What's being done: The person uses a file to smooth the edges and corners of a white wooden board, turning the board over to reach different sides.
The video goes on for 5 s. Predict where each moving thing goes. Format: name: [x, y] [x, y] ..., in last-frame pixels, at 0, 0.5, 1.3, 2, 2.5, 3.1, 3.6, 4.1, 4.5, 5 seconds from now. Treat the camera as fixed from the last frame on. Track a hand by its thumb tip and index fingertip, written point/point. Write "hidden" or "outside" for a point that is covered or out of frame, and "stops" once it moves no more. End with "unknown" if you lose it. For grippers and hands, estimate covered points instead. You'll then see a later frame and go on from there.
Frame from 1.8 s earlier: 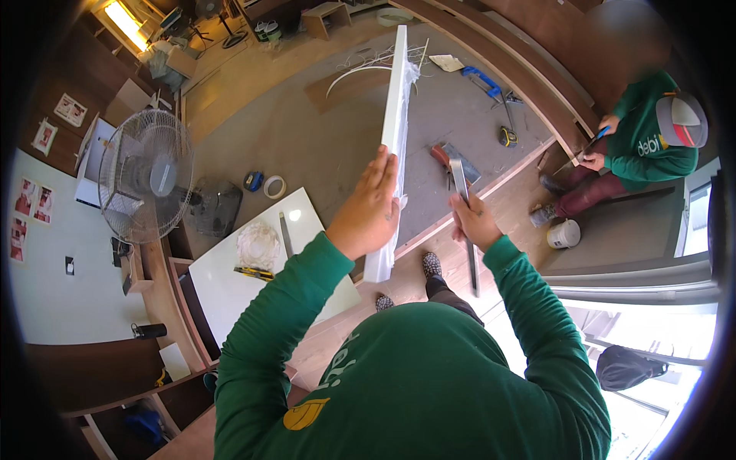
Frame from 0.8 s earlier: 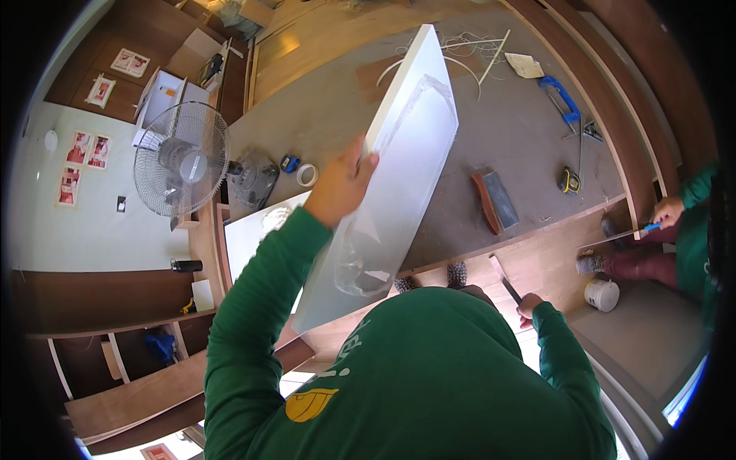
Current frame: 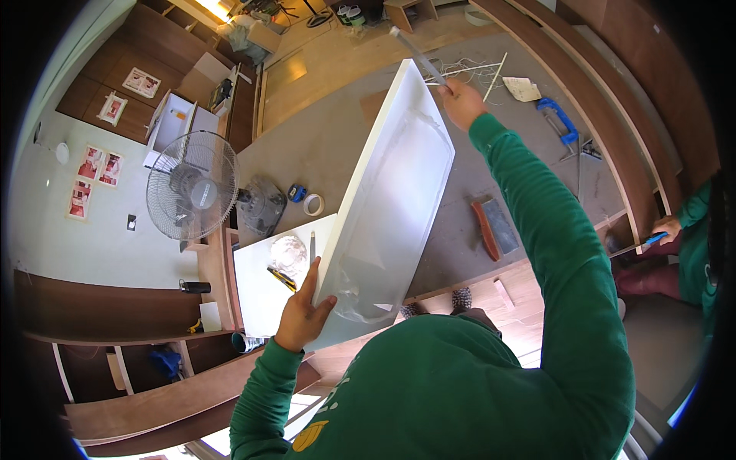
white wooden board: [385, 207] [393, 209] [400, 214] [398, 216] [393, 215] [388, 231] [391, 223] [403, 185] [406, 181] [409, 163]
flat metal file: [435, 72] [424, 79] [439, 73] [423, 120] [380, 215] [350, 315] [367, 260] [361, 235] [415, 89] [386, 173]
left hand: [333, 299]/[314, 257] [342, 317]/[337, 263] [349, 321]/[343, 265] [351, 323]/[347, 266] [351, 320]/[344, 268] [345, 328]/[357, 268] [347, 321]/[349, 258] [364, 260]/[350, 214] [372, 260]/[358, 218] [378, 235]/[360, 191]
right hand: [440, 88]/[443, 89] [439, 101]/[433, 94] [446, 93]/[448, 94] [429, 137]/[428, 135] [395, 240]/[391, 230] [378, 310]/[366, 299] [373, 278]/[380, 275] [375, 237]/[387, 237] [424, 99]/[436, 109] [400, 173]/[416, 181]

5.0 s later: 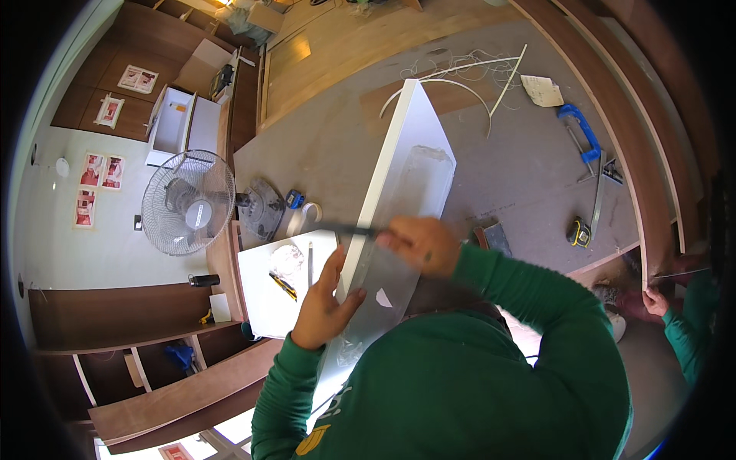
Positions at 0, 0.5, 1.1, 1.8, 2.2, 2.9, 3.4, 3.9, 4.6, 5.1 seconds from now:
white wooden board: [394, 213] [392, 229] [391, 223] [405, 219] [402, 210] [402, 213] [404, 214] [404, 212] [400, 220] [399, 228]
flat metal file: [366, 231] [413, 79] [389, 120] [446, 76] [453, 62] [491, 61] [432, 153] [419, 286] [387, 288] [449, 133]
left hand: [358, 296]/[340, 248] [353, 296]/[351, 233] [357, 302]/[356, 238] [368, 305]/[364, 240] [371, 306]/[366, 240] [376, 305]/[372, 239] stops
right hand: [380, 234]/[400, 238] [418, 96]/[426, 106] [406, 138]/[420, 144] [416, 89]/[423, 89] [429, 67]/[435, 77] [466, 75]/[460, 73] [463, 146]/[417, 127] [429, 239]/[402, 224] [400, 296]/[407, 292] [441, 154]/[444, 167]

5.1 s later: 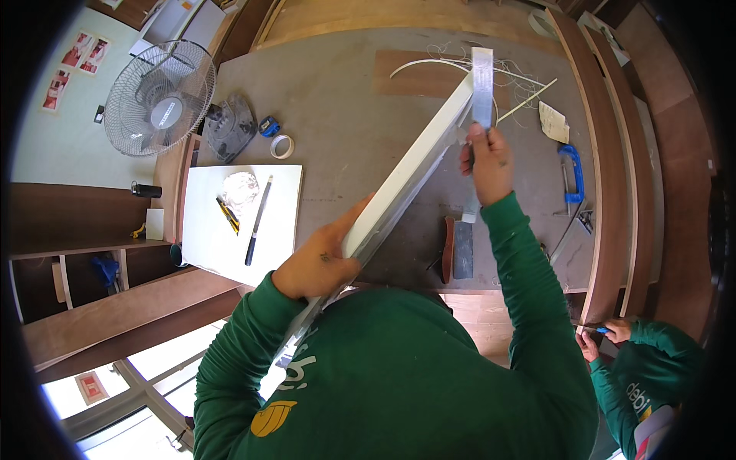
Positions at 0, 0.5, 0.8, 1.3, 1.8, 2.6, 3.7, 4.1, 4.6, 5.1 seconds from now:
white wooden board: [403, 190] [419, 172] [415, 180] [418, 169] [414, 177] [419, 172] [425, 171] stops
flat metal file: [481, 121] [378, 213] [466, 85] [395, 201] [501, 68] [506, 65] [522, 62] [519, 63] [530, 67] [522, 84]
left hand: [350, 263]/[374, 195] [366, 250]/[383, 177] [360, 256]/[378, 178] [359, 257]/[373, 179] [357, 252]/[375, 173] [362, 253]/[381, 175] [373, 260]/[393, 183] stops
right hand: [464, 136]/[461, 149] [393, 220]/[408, 218] [469, 104]/[470, 120] [413, 196]/[430, 202] [498, 72]/[493, 86] [507, 78]/[514, 96] [500, 60]/[503, 71] [497, 59]/[495, 66] [509, 66]/[507, 70] [503, 88]/[498, 80]

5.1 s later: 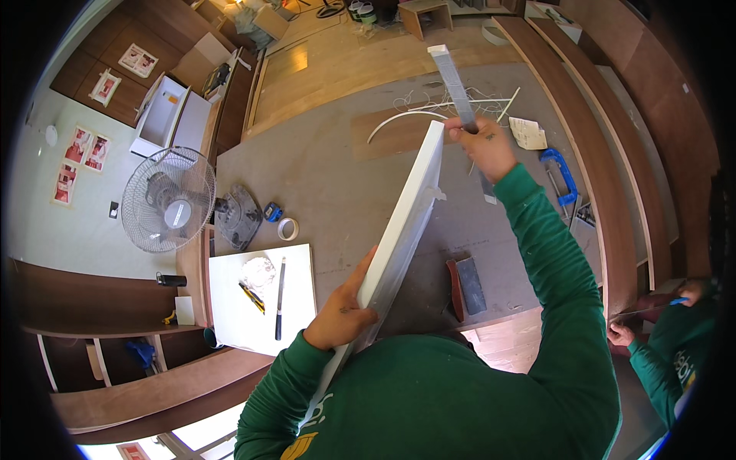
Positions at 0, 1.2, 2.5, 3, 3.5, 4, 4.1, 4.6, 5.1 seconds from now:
white wooden board: [400, 236] [386, 266] [349, 311] [361, 296] [374, 264] [349, 307] [344, 311] [332, 336] [326, 345]
flat metal file: [467, 118] [440, 123] [447, 120] [449, 123] [443, 123] [444, 127] [446, 129] [380, 292] [377, 274]
left hand: [372, 318]/[376, 247] [414, 174]/[403, 146] [298, 417]/[293, 399] [312, 383]/[300, 354] [348, 304]/[341, 274] [302, 405]/[292, 387] [301, 410]/[289, 392] [310, 399]/[295, 370] [311, 399]/[298, 364]
right hand: [450, 131]/[445, 124] [423, 118]/[425, 131] [429, 98]/[424, 103] [430, 99]/[422, 106] [427, 103]/[420, 110] [422, 104]/[423, 114] [426, 104]/[428, 113] [375, 298]/[372, 289] [370, 285]/[377, 277]

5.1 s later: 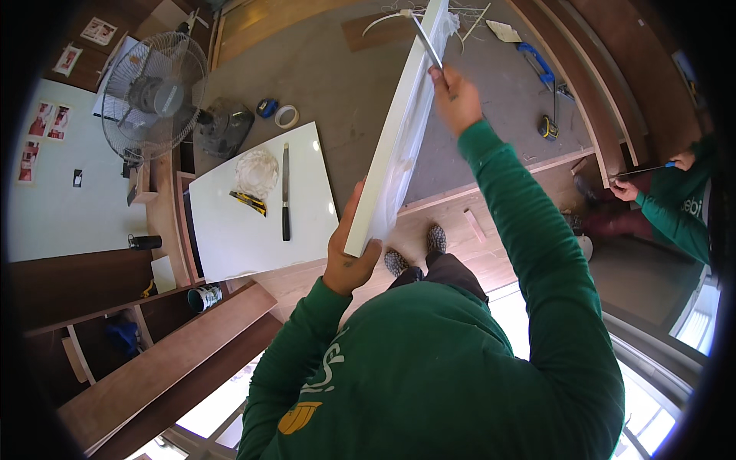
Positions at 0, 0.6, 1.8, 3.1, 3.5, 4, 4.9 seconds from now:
white wooden board: [397, 138] [393, 133] [397, 140] [411, 123] [414, 118] [417, 93] [463, 56]
flat metal file: [437, 63] [430, 81] [378, 268] [396, 122] [415, 34] [432, 29] [504, 105]
left hand: [376, 243]/[355, 186] [368, 238]/[350, 180] [381, 236]/[366, 182] [402, 232]/[387, 185] [401, 229]/[382, 186] [397, 214]/[385, 161] [465, 48]/[446, 24]
right hand: [433, 73]/[433, 73] [429, 98]/[429, 99] [402, 250]/[388, 243] [412, 115]/[415, 111] [424, 39]/[429, 43] [432, 39]/[432, 32] [505, 129]/[504, 119]

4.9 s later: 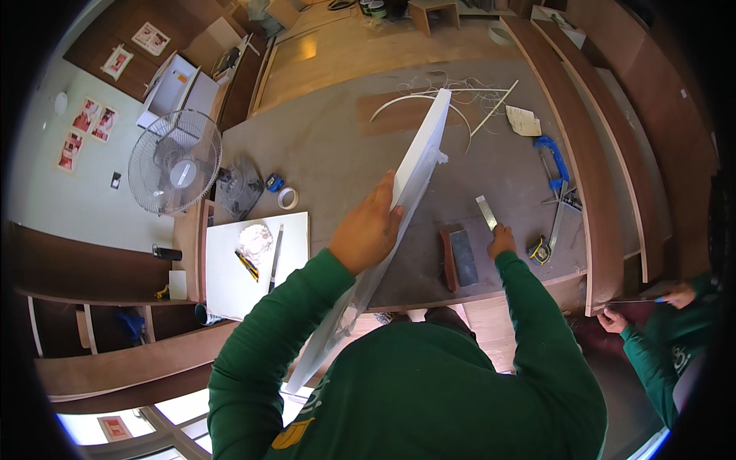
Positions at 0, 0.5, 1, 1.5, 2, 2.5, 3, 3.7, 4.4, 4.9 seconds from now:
white wooden board: [397, 219] [404, 195] [416, 187] [383, 242] [378, 262] [379, 259] [370, 234] [352, 226] [367, 212] [370, 211]
flat metal file: [492, 223] [484, 223] [488, 233] [493, 244] stops
left hand: [401, 208]/[391, 172] [405, 197]/[395, 163] [414, 212]/[405, 173] [348, 338]/[349, 299] [332, 364]/[333, 335] [329, 366]/[328, 344] [320, 341]/[310, 309] [312, 285]/[304, 267] stops
right hand: [495, 242]/[497, 230] [483, 231]/[491, 217] [449, 87]/[440, 92] [463, 80]/[456, 92] [467, 73]/[463, 84] [467, 75]/[461, 85] [438, 75]/[434, 83] [464, 126]/[462, 150] [466, 259]/[474, 261] [464, 265]/[473, 271]

